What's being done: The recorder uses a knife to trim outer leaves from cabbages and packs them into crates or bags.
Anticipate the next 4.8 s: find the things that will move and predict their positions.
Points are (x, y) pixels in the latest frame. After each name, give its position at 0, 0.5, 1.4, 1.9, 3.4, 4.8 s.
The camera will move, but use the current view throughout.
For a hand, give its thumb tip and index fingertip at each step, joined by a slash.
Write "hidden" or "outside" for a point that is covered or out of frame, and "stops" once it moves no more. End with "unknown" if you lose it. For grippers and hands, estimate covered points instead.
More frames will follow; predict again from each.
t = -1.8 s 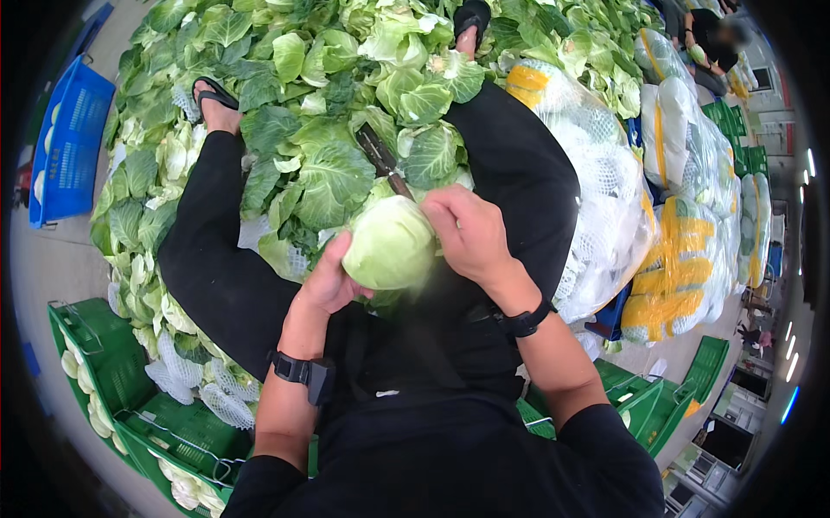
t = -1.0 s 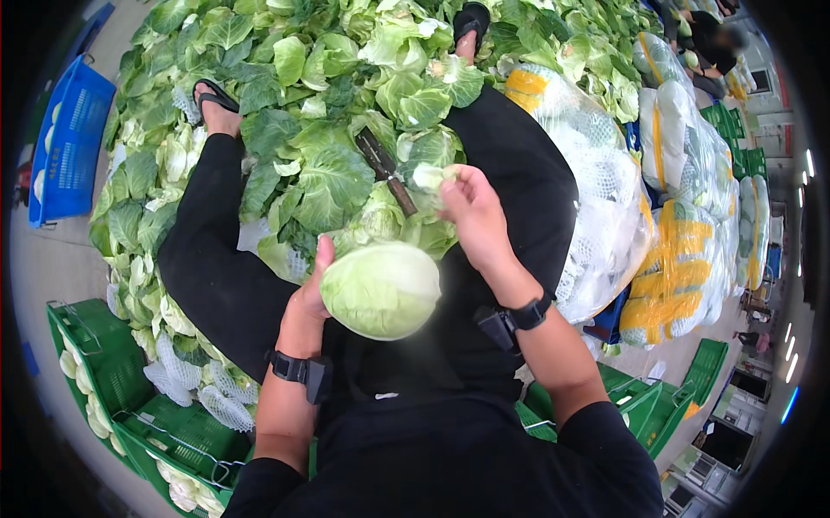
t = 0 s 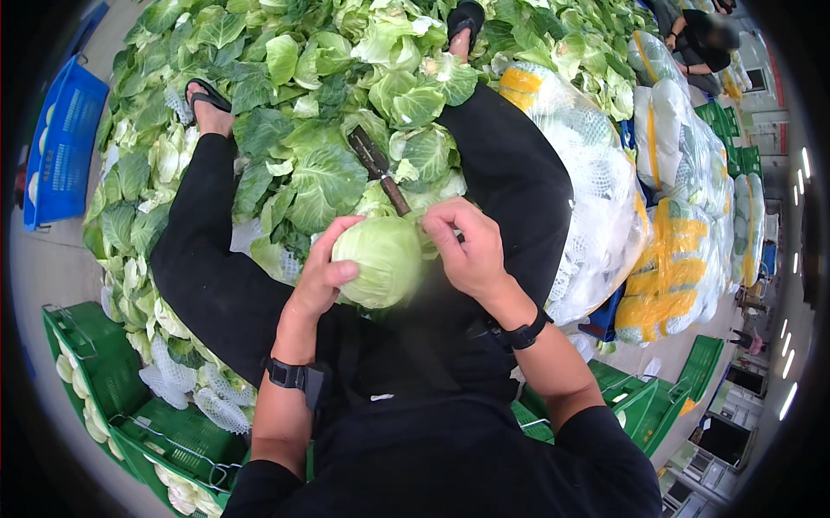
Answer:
small pale green cabbage: (377, 262) (381, 272) (332, 209) (649, 324) hidden hidden
left hand: (355, 266)/(369, 222) (340, 233)/(382, 228) (284, 207)/(331, 191) (492, 198)/(499, 176) (533, 271)/(546, 249) (534, 265)/(552, 246)
right hand: (425, 234)/(423, 220) (430, 244)/(433, 241) (377, 299)/(380, 261) (656, 350)/(652, 313) (547, 243)/(544, 239) (503, 191)/(523, 181)

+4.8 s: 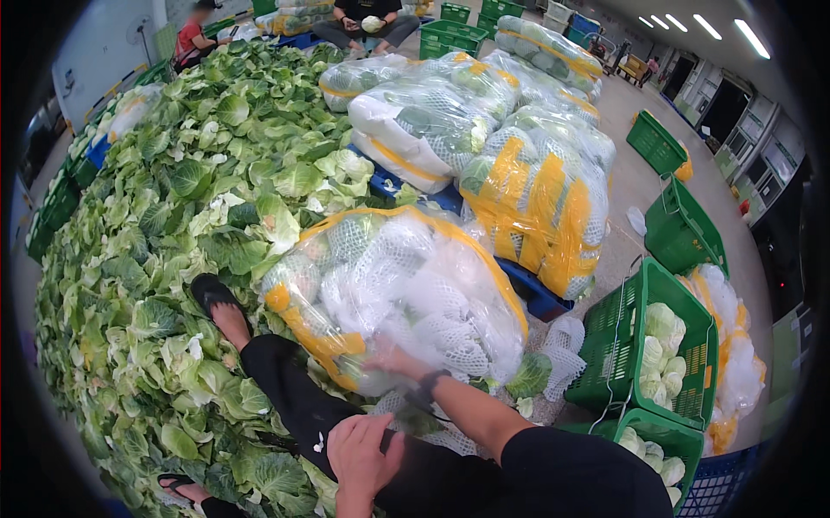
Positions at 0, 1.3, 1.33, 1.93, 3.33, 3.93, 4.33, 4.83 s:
large green cabbage: hidden (403, 328) (408, 326) (324, 400) (258, 488) outside (259, 502) outside
white foam net sleeve: hidden (405, 359) (409, 358) (413, 403) hidden hidden hidden hidden
left hand: (398, 438)/(388, 420) (366, 334)/(335, 338) (370, 329)/(339, 329) (303, 423)/(310, 381) (239, 508)/(247, 465) outside outside/(242, 498) outside/(237, 512)
right hand: (362, 360)/(365, 332) (427, 338)/(406, 329) (433, 337)/(412, 330) (425, 357)/(416, 361) (311, 501)/(290, 499) outside/(185, 510) outside outside

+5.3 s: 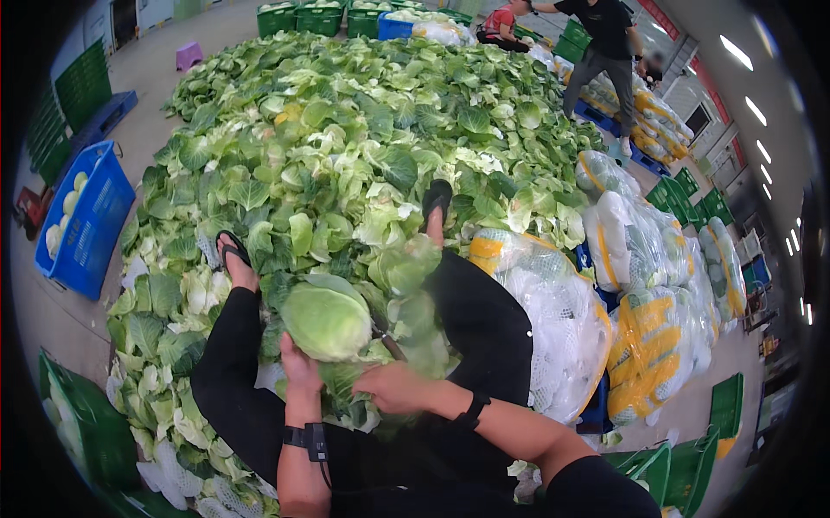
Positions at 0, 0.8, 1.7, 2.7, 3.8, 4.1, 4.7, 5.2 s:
large green cabbage: (327, 319) (364, 338) (352, 333) (374, 357) (378, 341) (339, 328) (362, 331) (326, 310)
left hand: (279, 333)/(312, 310) (313, 325)/(341, 311) (305, 323)/(346, 310) (324, 346)/(354, 324) (334, 335)/(355, 330) (315, 348)/(325, 323) (312, 325)/(347, 314) (286, 319)/(320, 299)
right hand: (374, 396)/(357, 393) (406, 306)/(405, 301) (389, 371)/(382, 376) (414, 303)/(416, 317) (411, 307)/(409, 312) (380, 364)/(386, 339) (371, 364)/(394, 333) (372, 425)/(370, 389)

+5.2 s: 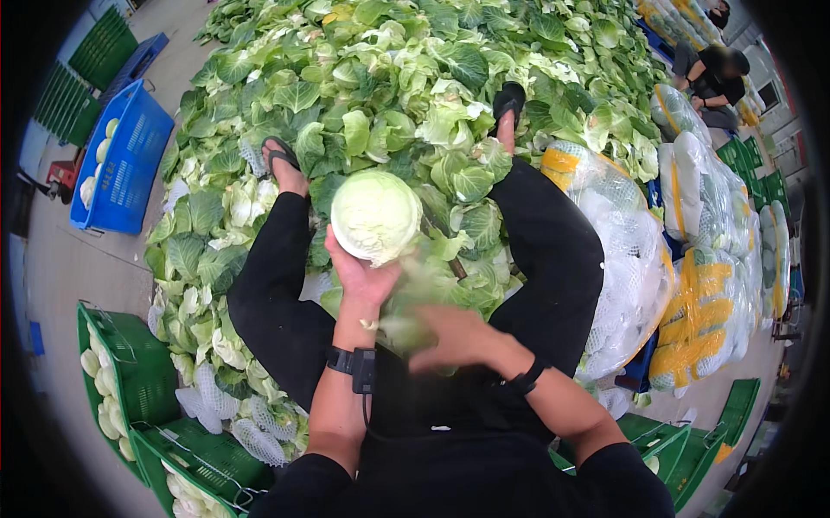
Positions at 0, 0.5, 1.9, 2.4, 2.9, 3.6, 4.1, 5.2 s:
large green cabbage: (376, 216) (418, 245) (428, 253) (402, 274) (385, 266) (392, 251) (416, 233) (399, 236)
left hand: (329, 227)/(369, 204) (385, 244)/(388, 215) (375, 238)/(414, 224) (401, 249)/(422, 239) (380, 248)/(419, 246) (368, 238)/(407, 232) (371, 226)/(408, 208) (343, 234)/(379, 212)
right hand: (418, 351)/(421, 308) (428, 260)/(451, 209) (511, 227)/(500, 228) (457, 269)/(452, 244) (500, 259)/(505, 240) (445, 290)/(444, 218) (422, 282)/(442, 223) (411, 284)/(444, 226)

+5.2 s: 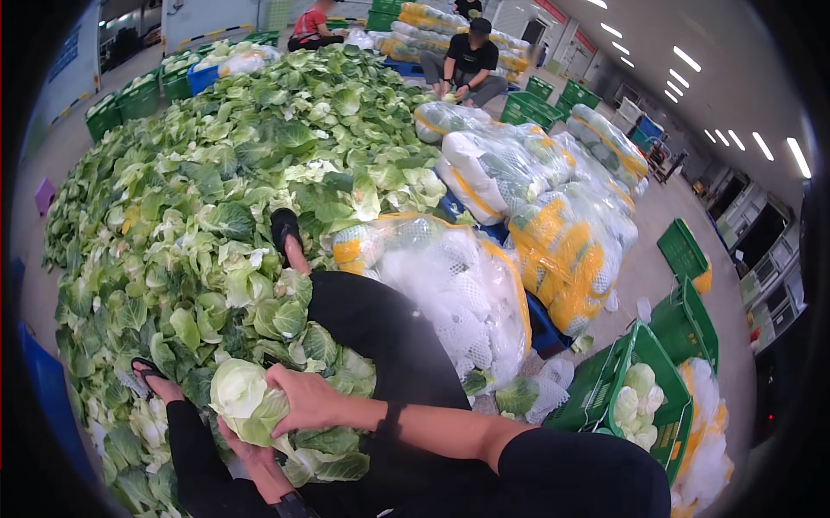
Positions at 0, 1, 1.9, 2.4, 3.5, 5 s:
left hand: (215, 418)/(230, 386) (212, 416)/(228, 383) (235, 413)/(238, 388) (240, 420)/(247, 389) (236, 425)/(221, 397) (219, 430)/(228, 406)
right hand: (276, 429)/(269, 375) (278, 434)/(273, 399) (274, 404)/(263, 357) (278, 383)/(274, 368) (284, 430)/(275, 416) (256, 416)/(249, 408)

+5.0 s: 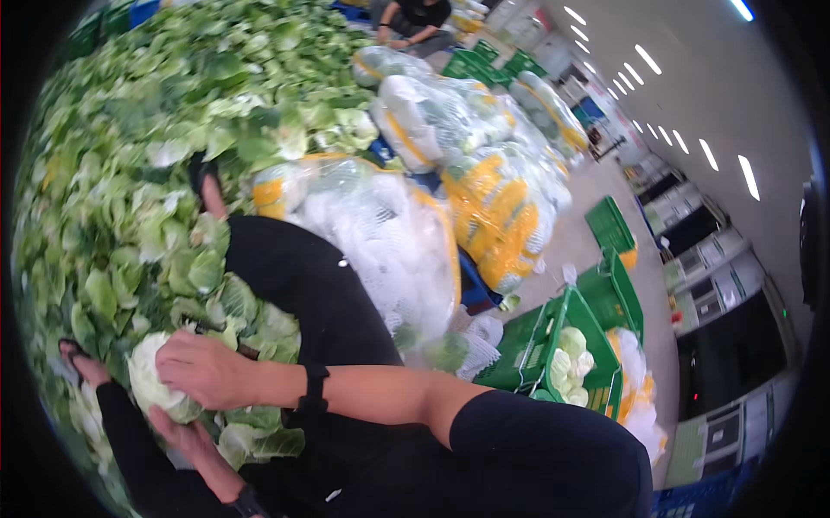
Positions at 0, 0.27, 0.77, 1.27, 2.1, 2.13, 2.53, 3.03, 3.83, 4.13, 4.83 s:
large green cabbage: (166, 376) (181, 371) (177, 367) (179, 368) (176, 374) (176, 374) (188, 372) (161, 382) (173, 347) (153, 371) (163, 371)
knife with a brown handle: (218, 337) (218, 337) (218, 337) hidden hidden hidden hidden (220, 327) (211, 320) (233, 351) (198, 339)
left hand: (148, 407)/(153, 376) (153, 393)/(150, 368) (138, 388)/(152, 363) (138, 382)/(153, 363) (144, 395)/(156, 353) (145, 396)/(156, 354) (142, 391)/(162, 345) (128, 422)/(137, 369) (141, 390)/(151, 351) (129, 392)/(139, 370) (141, 399)/(147, 360)
right hand: (181, 391)/(173, 382) (188, 382)/(183, 370) (184, 375)/(180, 360) (188, 368)/(187, 351) (200, 366)/(187, 344) (200, 365)/(187, 344) (208, 333)/(202, 326) (254, 347)/(254, 335) (264, 327)/(249, 347) (235, 366)/(227, 344) (248, 364)/(248, 351)

